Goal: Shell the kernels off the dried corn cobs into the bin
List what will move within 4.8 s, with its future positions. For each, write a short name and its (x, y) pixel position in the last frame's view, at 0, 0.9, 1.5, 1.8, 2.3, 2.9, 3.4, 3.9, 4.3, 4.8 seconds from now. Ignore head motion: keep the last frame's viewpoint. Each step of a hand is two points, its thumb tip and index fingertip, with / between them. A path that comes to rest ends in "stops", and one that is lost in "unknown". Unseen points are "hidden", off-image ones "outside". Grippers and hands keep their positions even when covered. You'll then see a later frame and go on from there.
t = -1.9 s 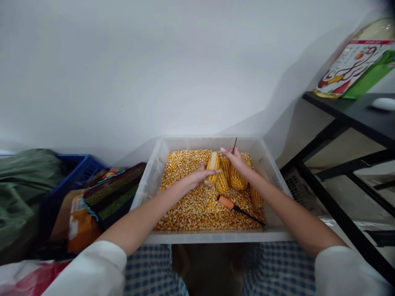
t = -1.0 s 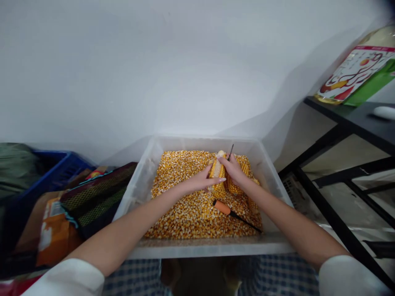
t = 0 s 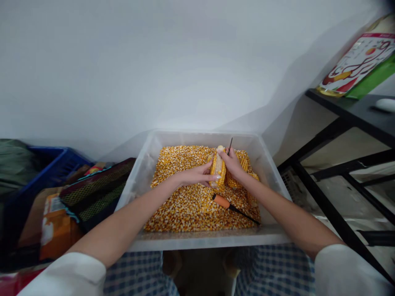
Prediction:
partly shelled corn cob: (218, 167) (219, 164) (220, 163) (222, 161) (219, 161) (212, 164) (212, 164) (212, 164) (212, 167) (205, 166)
small green-handled screwdriver: (230, 147) (232, 147) (234, 145) (238, 145) (232, 145) (226, 148) (227, 147) (228, 147) (226, 149) (224, 152)
left hand: (218, 179)/(223, 164) (220, 185)/(221, 157) (220, 185)/(219, 156) (222, 184)/(222, 153) (220, 172)/(214, 154) (217, 178)/(210, 163) (214, 179)/(213, 164) (214, 179)/(212, 166) (216, 182)/(218, 169) (208, 156)/(216, 162)
right hand: (221, 151)/(225, 154) (222, 150)/(227, 153) (225, 147)/(229, 150) (228, 144)/(232, 148) (225, 146)/(223, 147) (217, 153)/(219, 152) (219, 152)/(220, 153) (219, 151)/(221, 152) (217, 154)/(223, 154) (221, 146)/(219, 152)

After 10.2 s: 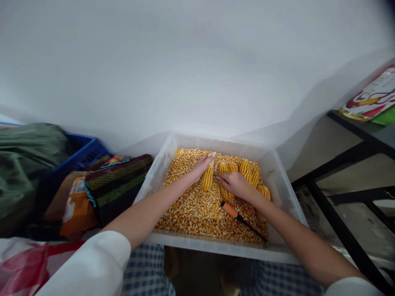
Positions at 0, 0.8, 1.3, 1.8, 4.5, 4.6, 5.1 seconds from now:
partly shelled corn cob: (208, 175) (209, 177) (209, 178) (210, 179) hidden (211, 180) (211, 183)

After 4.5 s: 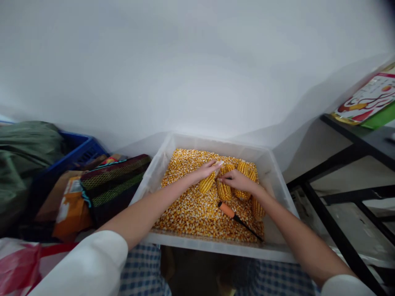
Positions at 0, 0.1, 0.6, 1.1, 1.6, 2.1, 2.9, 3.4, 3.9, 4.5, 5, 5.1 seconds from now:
small green-handled screwdriver: (225, 178) (225, 178) (221, 182) (220, 188) (220, 176) (219, 177) (221, 178) (219, 180) (221, 180) (223, 181) (223, 177) (222, 176)
right hand: (221, 181)/(225, 187) (221, 181)/(225, 188) (219, 185)/(225, 190) (217, 193)/(221, 198) (216, 178)/(219, 185) (218, 178)/(219, 184) (219, 178)/(221, 183) (218, 180)/(219, 184) (220, 182)/(221, 187) (221, 184)/(226, 190) (221, 178)/(224, 184) (219, 177)/(221, 184)

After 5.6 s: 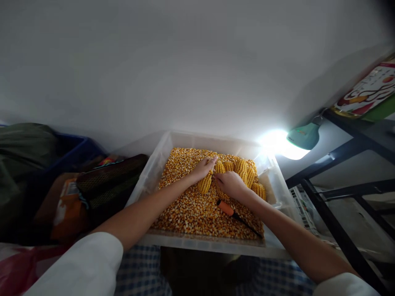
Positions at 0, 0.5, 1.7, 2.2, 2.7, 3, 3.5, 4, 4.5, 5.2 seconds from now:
small green-handled screwdriver: (217, 177) (220, 173) (227, 169) (226, 168) (226, 169) (226, 169) (226, 170) (226, 171) (224, 172) (222, 173)
left hand: (216, 160)/(215, 166) (213, 157)/(215, 163) (218, 176)/(214, 161) (218, 173)/(216, 162) (220, 173)/(216, 162) (218, 172)/(217, 163) (219, 170)/(217, 162) (220, 177)/(217, 163) stops
right hand: (216, 178)/(220, 182) (218, 175)/(221, 180) (225, 169)/(229, 176) (225, 169)/(228, 176) (225, 170)/(227, 176) (225, 169)/(227, 176) (224, 171)/(226, 177) (224, 171)/(227, 178) (223, 172)/(226, 179) (221, 173)/(223, 179)

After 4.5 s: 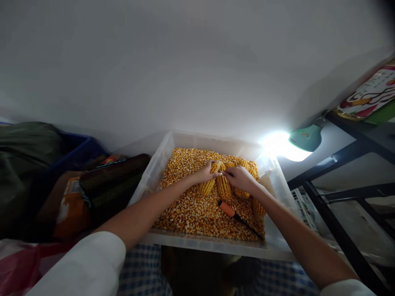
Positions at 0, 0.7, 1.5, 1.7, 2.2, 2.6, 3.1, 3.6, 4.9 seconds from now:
left hand: (221, 176)/(217, 162) (221, 176)/(217, 164) (220, 175)/(216, 163) (221, 175)/(217, 164) (219, 175)/(218, 164) (219, 176)/(218, 165) (220, 184)/(221, 171) (220, 176)/(219, 169) (222, 178)/(217, 167)

